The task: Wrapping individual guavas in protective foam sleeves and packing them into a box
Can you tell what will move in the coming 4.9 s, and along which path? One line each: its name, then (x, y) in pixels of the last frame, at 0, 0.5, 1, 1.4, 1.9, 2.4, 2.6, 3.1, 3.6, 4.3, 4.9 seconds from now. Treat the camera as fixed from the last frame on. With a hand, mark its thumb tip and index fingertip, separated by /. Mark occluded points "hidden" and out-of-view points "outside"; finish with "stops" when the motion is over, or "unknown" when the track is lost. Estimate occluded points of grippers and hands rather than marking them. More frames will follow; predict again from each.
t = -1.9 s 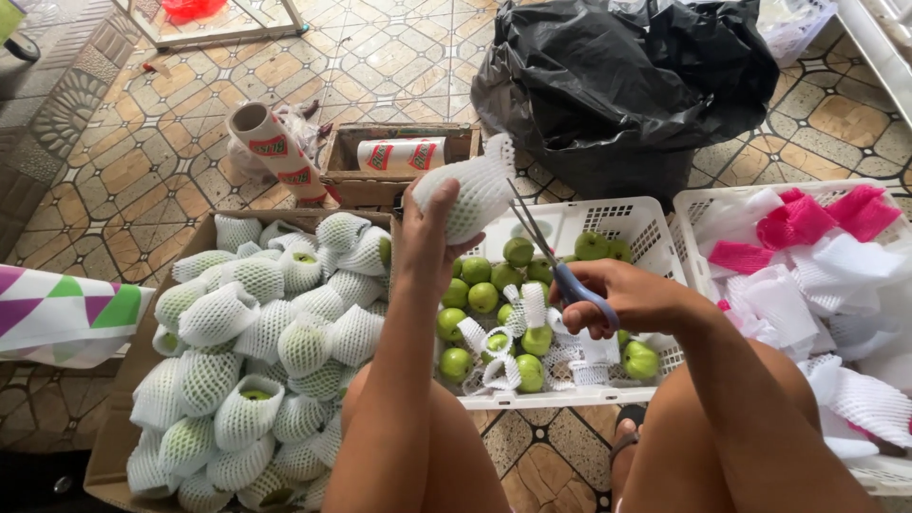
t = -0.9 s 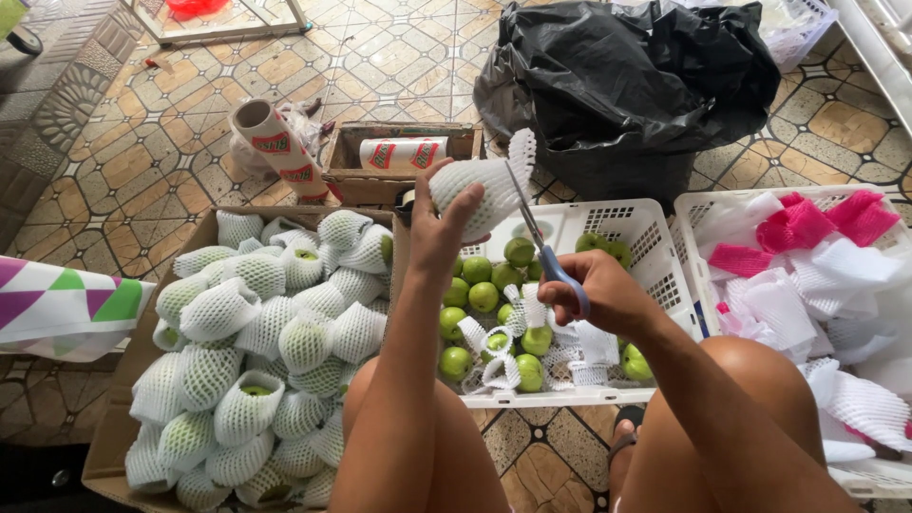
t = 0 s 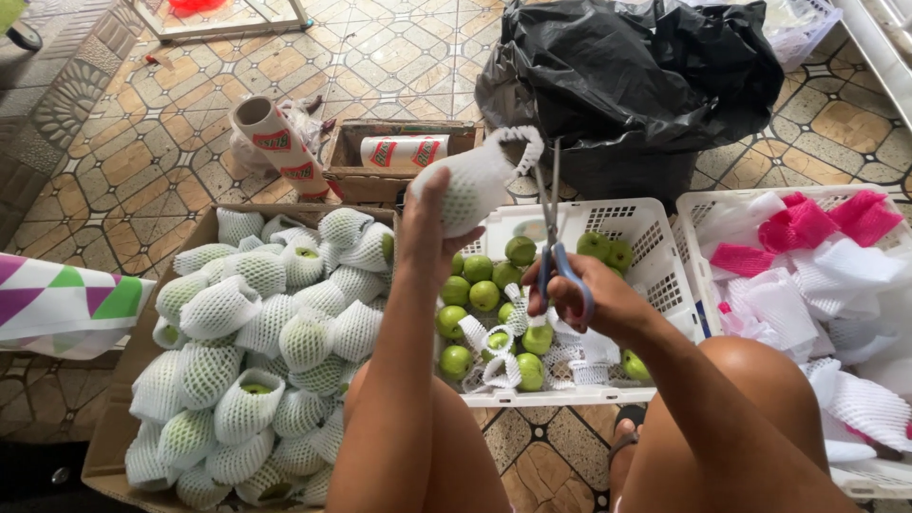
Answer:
guava in white foam sleeve: (463, 190) (463, 195) (477, 202) (483, 202) (459, 203) (472, 205) (484, 206) (487, 204) (494, 209) (494, 213) (498, 218)
blue-handled scissors: (553, 242) (538, 262) (542, 255) (548, 251) (551, 262) (553, 258) (552, 249) (551, 244) stops
left hand: (439, 170)/(439, 172) (444, 179)/(444, 185) (478, 193)/(453, 163) (486, 200)/(460, 161) (450, 178)/(432, 173) (469, 184)/(445, 170) (490, 195)/(461, 165) (493, 203)/(464, 159) (494, 208)/(472, 165) (505, 218)/(486, 171) (501, 221)/(486, 178)
right hand: (544, 283)/(526, 284) (531, 325)/(535, 315) (530, 305)/(536, 306) (532, 297)/(533, 294) (558, 316)/(556, 320) (545, 301)/(561, 313) (541, 292)/(555, 306) (540, 285)/(549, 299) (547, 292)/(550, 304) (546, 282)/(552, 297) (549, 284)/(554, 299)

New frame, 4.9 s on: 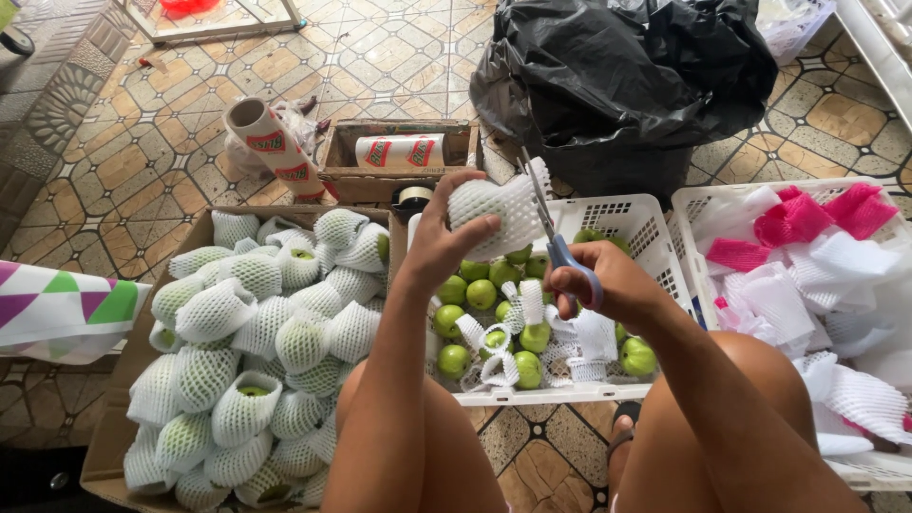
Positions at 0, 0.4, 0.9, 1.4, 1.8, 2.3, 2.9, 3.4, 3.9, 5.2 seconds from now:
guava in white foam sleeve: (494, 214) (498, 218) (500, 220) (499, 223) (506, 232) (490, 221) (455, 200) (471, 212) (488, 220) (484, 218)
blue-handled scissors: (553, 237) (556, 240) (558, 233) (559, 232) (560, 229) (592, 207) (549, 264) (545, 259) (540, 247) (566, 240)
left hand: (498, 217)/(483, 174) (499, 221)/(485, 177) (506, 225)/(493, 179) (507, 229)/(495, 180) (512, 235)/(503, 188) (473, 200)/(477, 176) (420, 168)/(450, 191) (433, 177)/(474, 208) (455, 177)/(484, 211) (447, 177)/(484, 209)
right hand: (546, 280)/(551, 294) (556, 278)/(546, 295) (551, 274)/(560, 291) (553, 271)/(567, 288) (556, 264)/(554, 283) (575, 233)/(563, 249) (544, 324)/(566, 324) (542, 316)/(553, 315) (531, 304)/(538, 298) (535, 255)/(559, 253)

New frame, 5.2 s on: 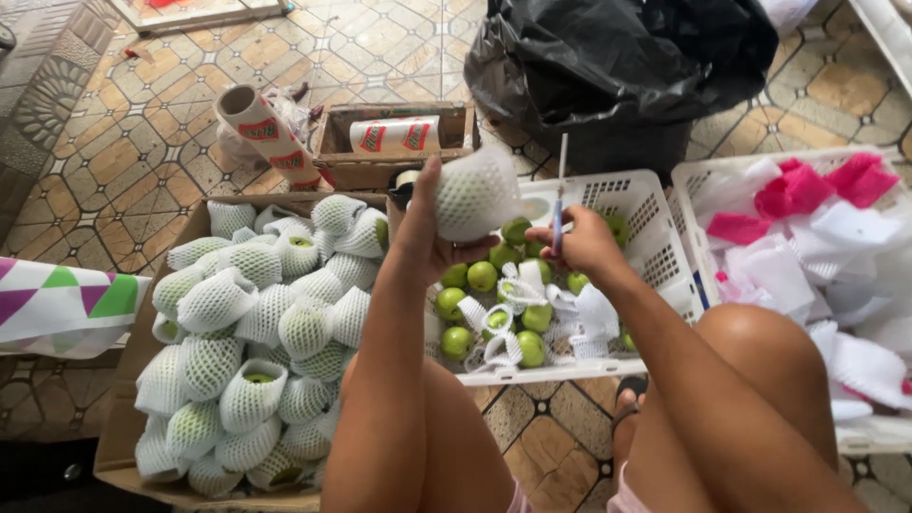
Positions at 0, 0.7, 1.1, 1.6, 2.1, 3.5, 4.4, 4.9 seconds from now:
guava in white foam sleeve: (475, 195) (459, 215) (460, 216) (460, 212) (494, 193) (547, 181) (578, 164) (517, 180)
blue-handled scissors: (559, 217) (567, 290) (561, 297) hidden hidden hidden hidden hidden
left hand: (434, 154)/(475, 187) (407, 174)/(455, 203) (413, 171)/(455, 202) (415, 172)/(449, 201) (443, 159)/(474, 182) (527, 184)/(504, 163) (540, 187)/(542, 164) (511, 166)/(501, 165)
right hand: (528, 233)/(552, 230) (563, 314)/(567, 311) (547, 314)/(568, 327) (553, 313)/(560, 316) (544, 196)/(544, 163) (564, 181)/(561, 159) (545, 181)/(595, 157) (568, 187)/(564, 180)

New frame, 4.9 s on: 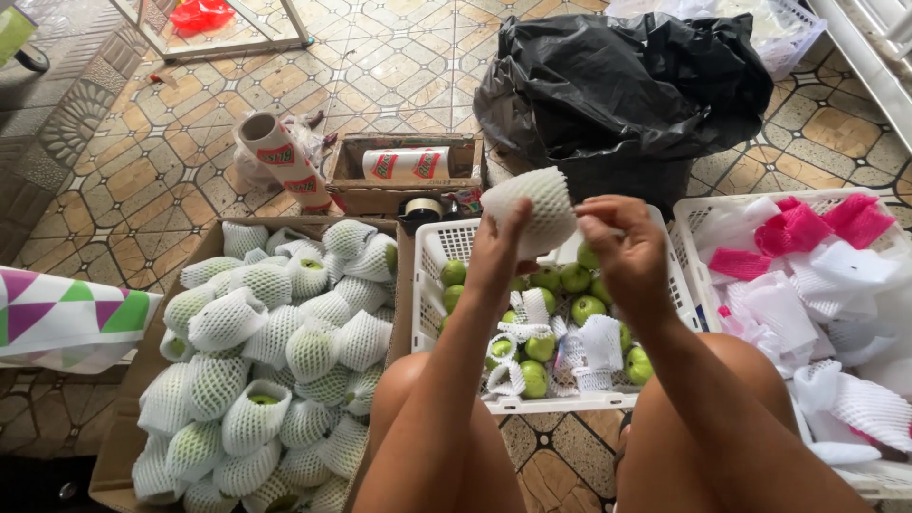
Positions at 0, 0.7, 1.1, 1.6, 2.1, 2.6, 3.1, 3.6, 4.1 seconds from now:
guava in white foam sleeve: (530, 212) (543, 239) (550, 246) (574, 219) (573, 229) (580, 225) (540, 227) (457, 189) (289, 277)
left hand: (525, 200)/(514, 198) (522, 204)/(541, 220) (538, 215)/(548, 227) (559, 224)/(539, 207) (557, 224)/(560, 195) (581, 241)/(575, 202) (538, 213)/(529, 205) (374, 194)/(453, 178) (278, 258)/(295, 271)
right hand: (580, 221)/(575, 215) (576, 227)/(571, 208) (583, 226)/(573, 215) (588, 211)/(589, 195) (564, 239)/(575, 194) (567, 231)/(579, 185) (630, 183)/(592, 189) (613, 184)/(586, 189) (575, 202)/(564, 197)

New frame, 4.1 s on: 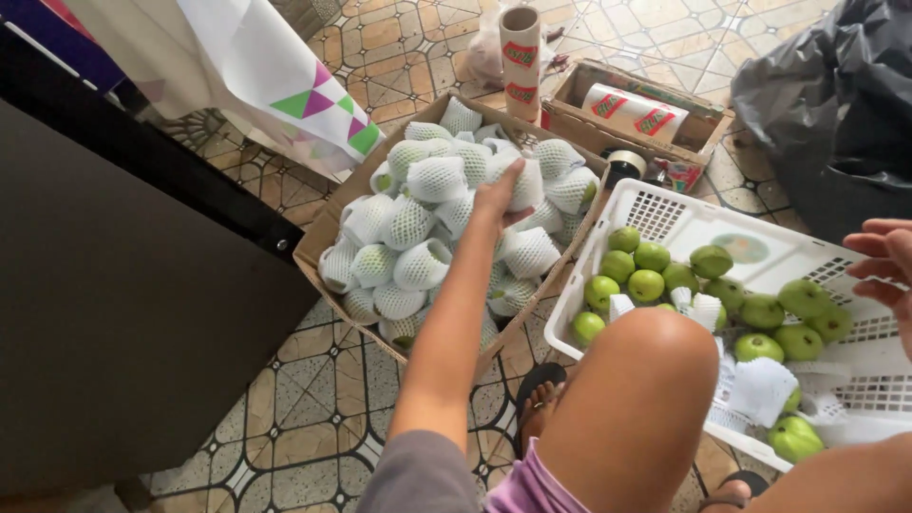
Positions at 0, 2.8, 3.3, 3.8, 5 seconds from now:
guava in white foam sleeve: (516, 182) (543, 196) stops
white foam net sleeve: hidden outside outside (878, 348) (839, 327)
right hand: (894, 239)/(874, 227) outside outside outside (899, 274)/(877, 268)

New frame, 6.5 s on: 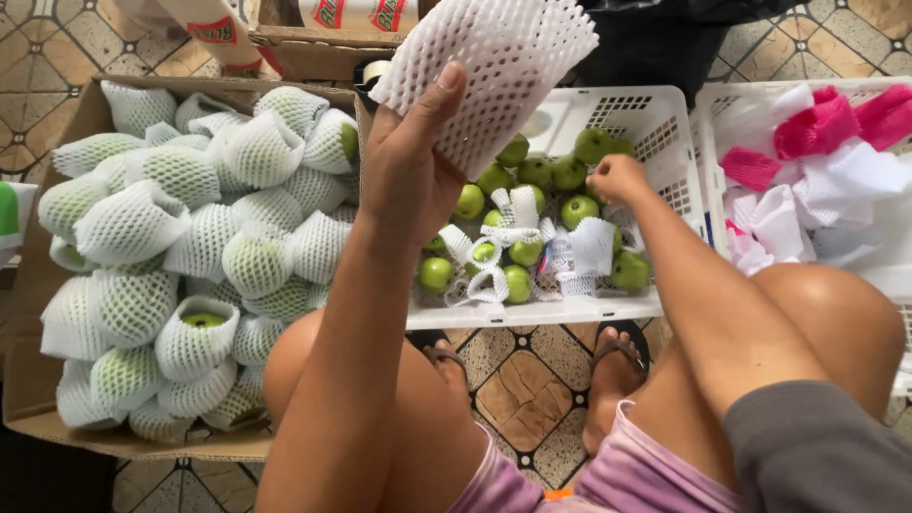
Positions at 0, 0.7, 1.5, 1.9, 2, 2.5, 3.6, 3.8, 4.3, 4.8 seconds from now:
white foam net sleeve: (487, 68) (525, 117) (585, 243) (578, 209) (535, 156) (492, 150) (544, 46) (528, 54) (519, 52) (589, 75)
green guava: hidden hidden (571, 66) (619, 114) (623, 134) (629, 137) (631, 104) (620, 104) (610, 96) (604, 90)
left hand: (449, 81)/(467, 49) (473, 72)/(473, 116) (595, 169)/(614, 149) (617, 103)/(610, 66) (546, 88)/(561, 58) (581, 127)/(587, 121) (573, 89)/(569, 75) (585, 100)/(586, 82) (611, 120)/(614, 109) (664, 149)/(678, 145)
right hand: (591, 182)/(596, 185) (512, 210)/(546, 209) (614, 51)/(552, 73) (663, 115)/(605, 109) (663, 131)/(612, 117) (672, 143)/(631, 102) (618, 143)/(645, 41) (608, 138)/(647, 77) (615, 129)/(629, 96) (682, 88)/(642, 87)

